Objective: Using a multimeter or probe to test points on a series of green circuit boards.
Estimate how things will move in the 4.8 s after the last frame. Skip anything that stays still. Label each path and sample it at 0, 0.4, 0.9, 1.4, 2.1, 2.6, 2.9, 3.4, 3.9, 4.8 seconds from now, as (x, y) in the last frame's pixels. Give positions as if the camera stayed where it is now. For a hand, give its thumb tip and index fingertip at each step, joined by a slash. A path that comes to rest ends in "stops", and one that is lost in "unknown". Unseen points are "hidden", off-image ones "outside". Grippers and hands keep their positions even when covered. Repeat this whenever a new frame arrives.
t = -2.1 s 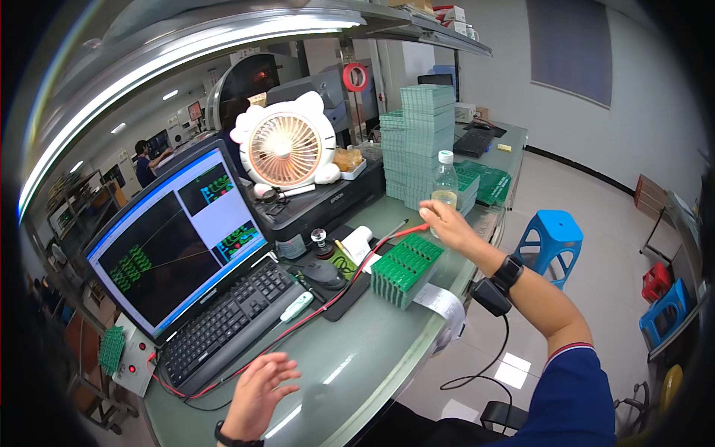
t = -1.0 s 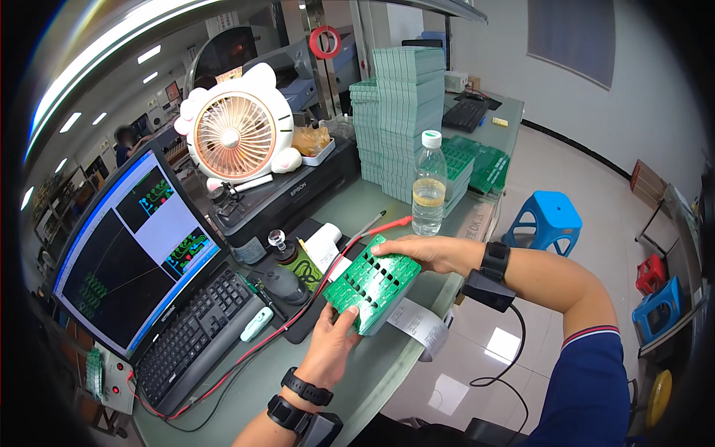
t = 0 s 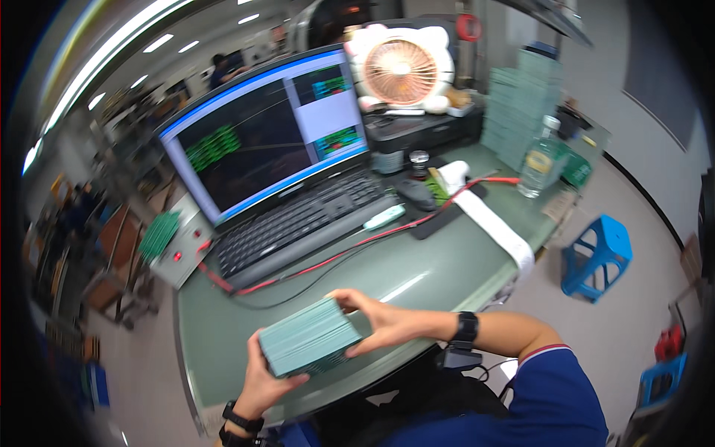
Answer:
stack of green circuit boards: (309, 339) (312, 342) (316, 344) (326, 338) stops
white pen-shaped knife with yellowish end: hidden hidden hidden hidden (435, 169) (373, 211) (378, 281) stops
left hand: (306, 376)/(265, 330) (321, 380)/(258, 332) (294, 353)/(296, 343) (307, 348)/(274, 323) (266, 379)/(266, 361) (267, 379)/(266, 362) (266, 380)/(266, 363) (264, 380)/(265, 364) (242, 364)/(247, 350) (231, 386)/(236, 375)
right hand: (351, 356)/(327, 298) (348, 373)/(343, 295) (329, 330)/(341, 327) (348, 278)/(374, 276) (441, 183)/(445, 184) (396, 229)/(399, 220) (395, 217)/(395, 210) (428, 185)/(430, 179) (361, 188)/(372, 174) (389, 188)/(386, 183)

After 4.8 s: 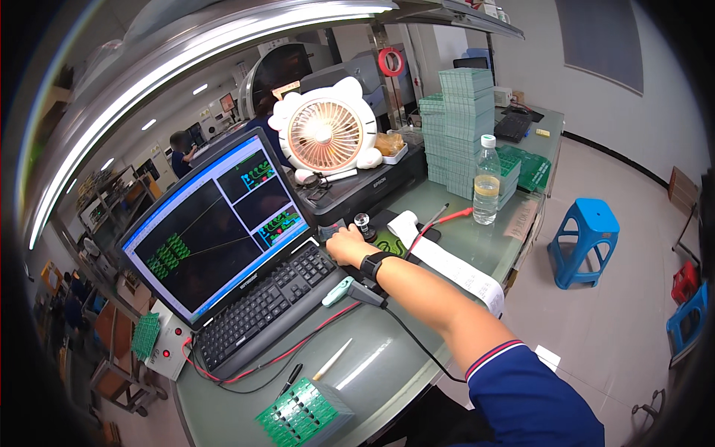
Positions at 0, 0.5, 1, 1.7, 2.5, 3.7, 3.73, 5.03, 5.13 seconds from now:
red test probe: (458, 215) (458, 215) (458, 215) (458, 215) (458, 215) (465, 213) (466, 213) (193, 417) (220, 437)
green marker pen: hidden (327, 249) (341, 248) (200, 342) (295, 373) stops
mint and white utility cutter: (337, 292) (337, 292) (337, 292) (337, 292) (323, 316) (324, 365) stops
long white printed paper strip: (449, 266) (449, 266) (449, 266) (449, 266) (449, 266) (449, 266) (449, 266) (413, 243) (410, 242)
left hand: outside outside outside (225, 347)/(238, 340) (256, 395)/(257, 380) (334, 340)/(335, 328) (336, 339)/(337, 328) (138, 382)/(142, 386) (172, 411)/(175, 414)
right hand: (340, 258)/(336, 253) (337, 250)/(337, 250) (358, 245)/(360, 244) (282, 371)/(282, 365) (330, 323)/(326, 321) (428, 222)/(427, 221) (427, 221)/(427, 220) (418, 242)/(402, 231) (415, 240)/(399, 228)

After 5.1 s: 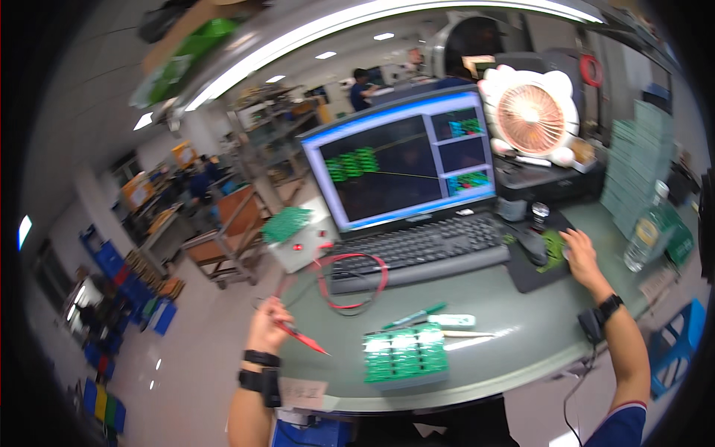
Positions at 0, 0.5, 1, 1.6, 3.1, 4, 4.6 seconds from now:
red test probe: (302, 337) (299, 358) stops
long white printed paper strip: (567, 253) (581, 285) (571, 298) (562, 311) (571, 293) (580, 284) (582, 287)
round stamp with clear knob: (540, 217) (540, 217) (540, 217) (535, 225) (555, 241) stops
black computer mouse: (532, 246) (532, 246) (532, 246) hidden (536, 257) (520, 254) (520, 254)
left hand: (272, 295)/(272, 299) (282, 311)/(273, 288) (553, 292)/(559, 274) (547, 273)/(549, 263) (537, 250)/(534, 242) (584, 304)/(590, 300) (577, 388)/(595, 370)
right hand: (571, 253)/(564, 235) (578, 259)/(567, 242) (565, 252)/(557, 239) (534, 224)/(524, 217) (556, 240)/(546, 229) (635, 310)/(640, 290) (652, 253)/(657, 237)

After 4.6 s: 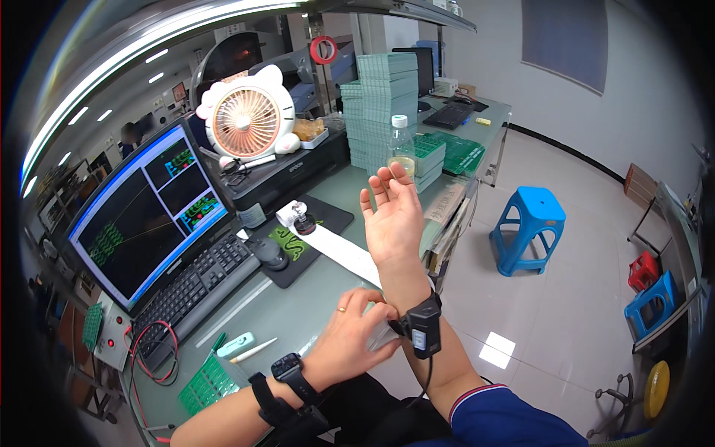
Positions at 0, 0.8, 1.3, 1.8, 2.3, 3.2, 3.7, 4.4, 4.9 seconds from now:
red test probe: (163, 440) (163, 440) (163, 440) (163, 440) outside outside outside hidden hidden
white pen-shaped knife with yellowish end: (254, 350) (254, 350) (254, 350) (254, 350) (254, 350) (243, 344) (238, 341) (221, 323) (215, 316)
left hand: (392, 342)/(395, 319) (349, 364)/(334, 328) (120, 327)/(127, 312) (126, 345)/(122, 329) (104, 396)/(97, 386) outside/(154, 445) outside unknown
right hand: (395, 183)/(395, 165) (281, 205)/(268, 198) outside/(199, 442) outside/(204, 443) outside/(194, 433) (252, 357)/(243, 350) (246, 345)/(245, 337) (233, 324)/(237, 316) (228, 316)/(223, 312)

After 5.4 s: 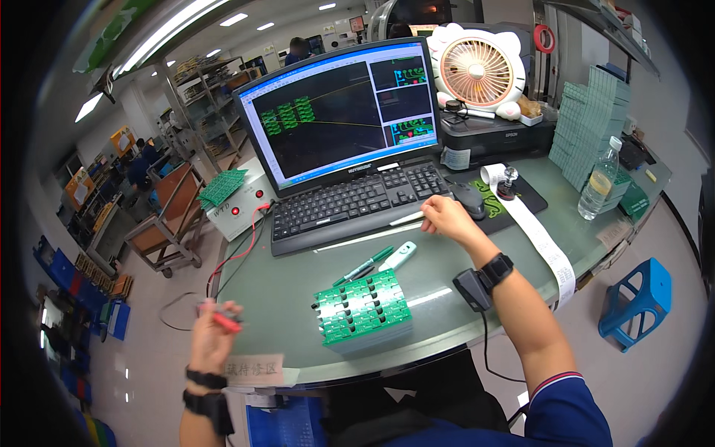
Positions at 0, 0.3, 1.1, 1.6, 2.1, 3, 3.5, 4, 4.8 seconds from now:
red test probe: (226, 322) (277, 306) (280, 302) (280, 302) (280, 302) (280, 302) (283, 313) (275, 299) (258, 267)
grey test probe: (217, 312) (268, 291) (263, 286) (263, 286) (263, 286) (268, 286) hidden hidden (237, 259)
white pen-shaped knife with yellowish end: (410, 217) (401, 235) (397, 234) (394, 237) (394, 236) (403, 232) (431, 178) (425, 216) (511, 183)
long white printed paper strip: (541, 239) (541, 239) (541, 239) (541, 239) (541, 239) (541, 239) (541, 239) (541, 239) (528, 230)
left hand: (207, 299)/(221, 307) (256, 286)/(265, 303) (358, 430)/(361, 416) (356, 431)/(358, 418) (358, 433)/(359, 420) (259, 290)/(258, 282) (267, 303)/(260, 300) (251, 326)/(232, 303) (225, 246)/(235, 257)
right hand: (425, 208)/(423, 214) (420, 221)/(417, 221) (410, 222)/(408, 215) (406, 228)/(402, 222) (406, 230)/(402, 226) (428, 229)/(420, 228) (422, 197)/(432, 195) (415, 209)/(421, 201) (498, 172)/(497, 163)

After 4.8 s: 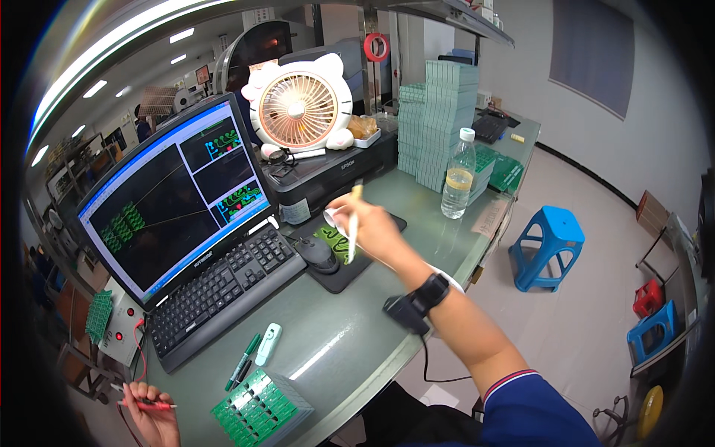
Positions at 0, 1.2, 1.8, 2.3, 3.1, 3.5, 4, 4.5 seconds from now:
red test probe: (154, 406) (152, 400) (203, 409) (208, 411) (209, 412) (213, 412) (183, 359) (190, 356)
grey test probe: (139, 396) (138, 396) (186, 396) (189, 404) (193, 406) (197, 404) (173, 349) (177, 350)
white pen-shaped knife with yellowish end: (353, 226) (410, 265) (287, 254) (274, 246) (275, 242) (300, 242) (293, 269) (292, 275)
left hand: (124, 386)/(136, 394) (131, 385)/(144, 383) (217, 396)/(233, 399) (226, 401)/(241, 399) (229, 400)/(244, 400) (230, 399)/(247, 396) (191, 340)/(205, 339) (193, 341)/(209, 340)
right hand: (337, 218)/(334, 208) (386, 261)/(396, 255) (265, 247)/(268, 248) (260, 242)/(262, 242) (262, 239)/(266, 237) (289, 229)/(297, 232) (266, 256)/(267, 259) (268, 264)/(270, 265)

